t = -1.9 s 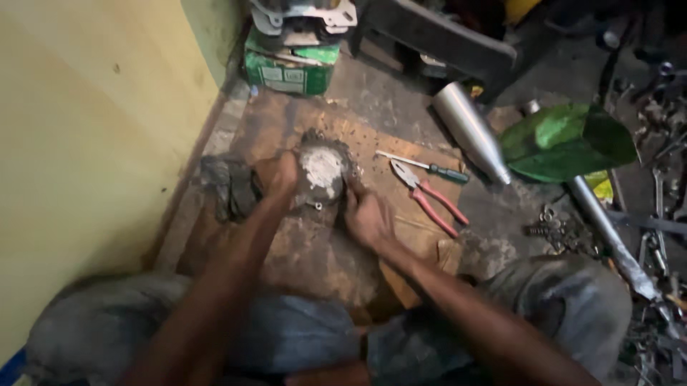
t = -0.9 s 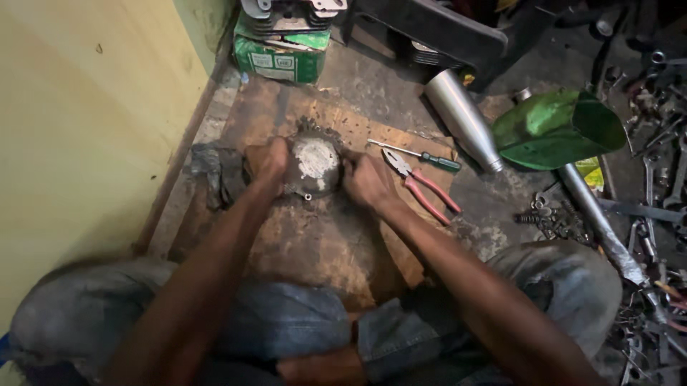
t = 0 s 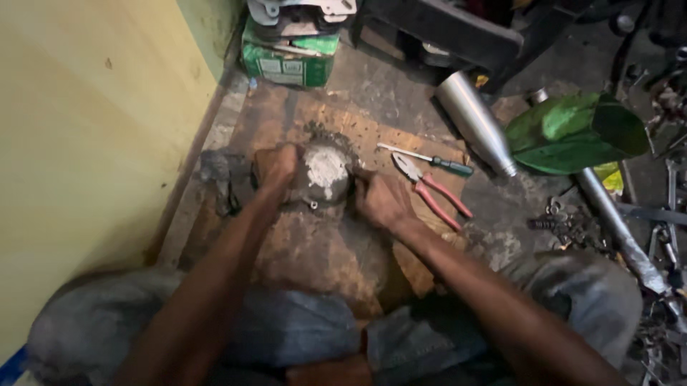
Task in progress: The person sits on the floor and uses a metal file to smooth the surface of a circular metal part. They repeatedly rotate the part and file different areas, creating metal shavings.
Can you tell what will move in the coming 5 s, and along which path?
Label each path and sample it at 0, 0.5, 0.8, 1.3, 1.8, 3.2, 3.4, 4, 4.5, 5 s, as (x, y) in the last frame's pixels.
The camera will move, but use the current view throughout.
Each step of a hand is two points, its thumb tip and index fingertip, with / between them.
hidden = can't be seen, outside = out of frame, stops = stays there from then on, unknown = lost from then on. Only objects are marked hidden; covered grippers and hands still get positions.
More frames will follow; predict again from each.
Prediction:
round grimy metal engine cover: (322, 173) (322, 178) (323, 178) (324, 171) (327, 174) (317, 199) (317, 197) (321, 198) (323, 188) (322, 187)
dark metal file: (353, 184) (357, 188) (356, 183) (357, 183) (363, 184) (348, 195) (355, 211) (359, 213) (317, 202) (320, 208)
right hand: (359, 182)/(353, 170) (356, 181)/(356, 174) (357, 180)/(355, 173) (361, 183)/(356, 173) (365, 180)/(362, 176) (348, 201)/(350, 198) (360, 211)/(354, 197) (362, 207)/(355, 192) (331, 211)/(329, 204) (334, 215)/(331, 210)

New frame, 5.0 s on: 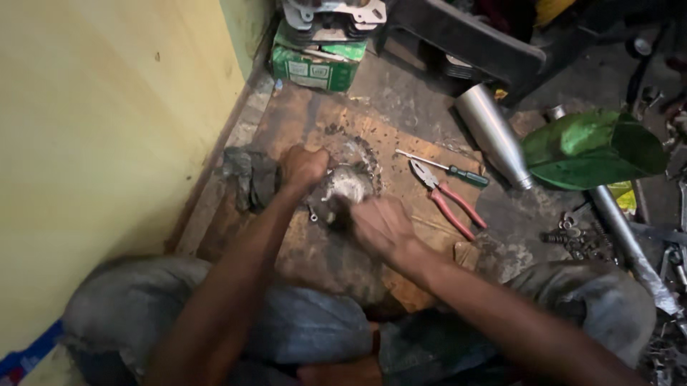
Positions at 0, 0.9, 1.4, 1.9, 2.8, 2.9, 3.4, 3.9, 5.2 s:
round grimy metal engine cover: (342, 190) (346, 189) (345, 195) (347, 192) (345, 191) (345, 191) (347, 190) (344, 186) (350, 174)
dark metal file: (341, 210) (334, 209) (353, 225) (347, 225) (337, 225) (352, 224) (336, 227) (344, 227) (368, 215)
left hand: (323, 154)/(306, 157) (322, 154)/(309, 161) (326, 155)/(315, 164) (324, 157)/(313, 163) (325, 155)/(312, 161) (325, 156)/(312, 163) (321, 154)/(315, 163) (318, 150)/(308, 160) (355, 198)/(335, 148)
right hand: (355, 217)/(352, 212) (349, 221)/(340, 206) (372, 236)/(349, 212) (364, 239)/(345, 210) (363, 239)/(350, 217) (372, 241)/(352, 215) (354, 240)/(340, 217) (364, 240)/(348, 217) (374, 213)/(370, 201)

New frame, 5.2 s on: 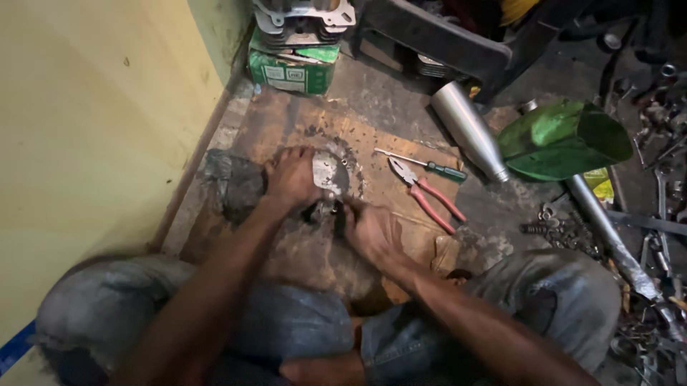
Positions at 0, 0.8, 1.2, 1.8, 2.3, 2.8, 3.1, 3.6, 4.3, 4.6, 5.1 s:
dark metal file: (342, 214) (340, 217) (341, 207) (341, 213) (336, 215) (336, 217) (335, 212) (340, 216) (344, 184) stops
left hand: (331, 199)/(310, 151) (328, 197)/(311, 152) (329, 198)/(310, 153) (323, 193)/(312, 150) (328, 196)/(312, 149) (319, 187)/(313, 149) (318, 189)/(314, 152) (328, 198)/(311, 152) (324, 197)/(312, 153) (326, 198)/(312, 157) (329, 202)/(311, 153)
right hand: (347, 212)/(344, 201) (344, 207)/(342, 202) (344, 207)/(341, 197) (342, 198)/(345, 196) (339, 199)/(341, 196) (343, 209)/(346, 204) (346, 206)/(350, 207) (342, 203)/(351, 203) (348, 191)/(352, 190) (350, 191)/(356, 192) (349, 198)/(352, 194)

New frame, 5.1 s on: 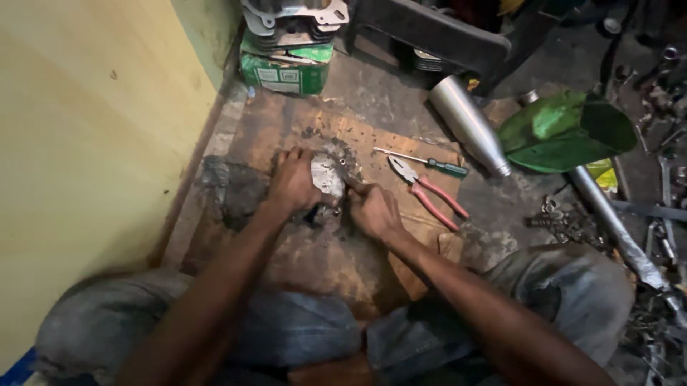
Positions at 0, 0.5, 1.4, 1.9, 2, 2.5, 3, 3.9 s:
dark metal file: (346, 178) (351, 200) (349, 198) (346, 212) (349, 198) (348, 181) (346, 194) (351, 196)
right hand: (352, 195)/(355, 191) (352, 201)/(356, 189) (355, 200)/(357, 191) (346, 210)/(354, 205) (348, 200)/(353, 196) (347, 179)/(352, 177) (344, 189)/(349, 188) (354, 191)/(352, 200)

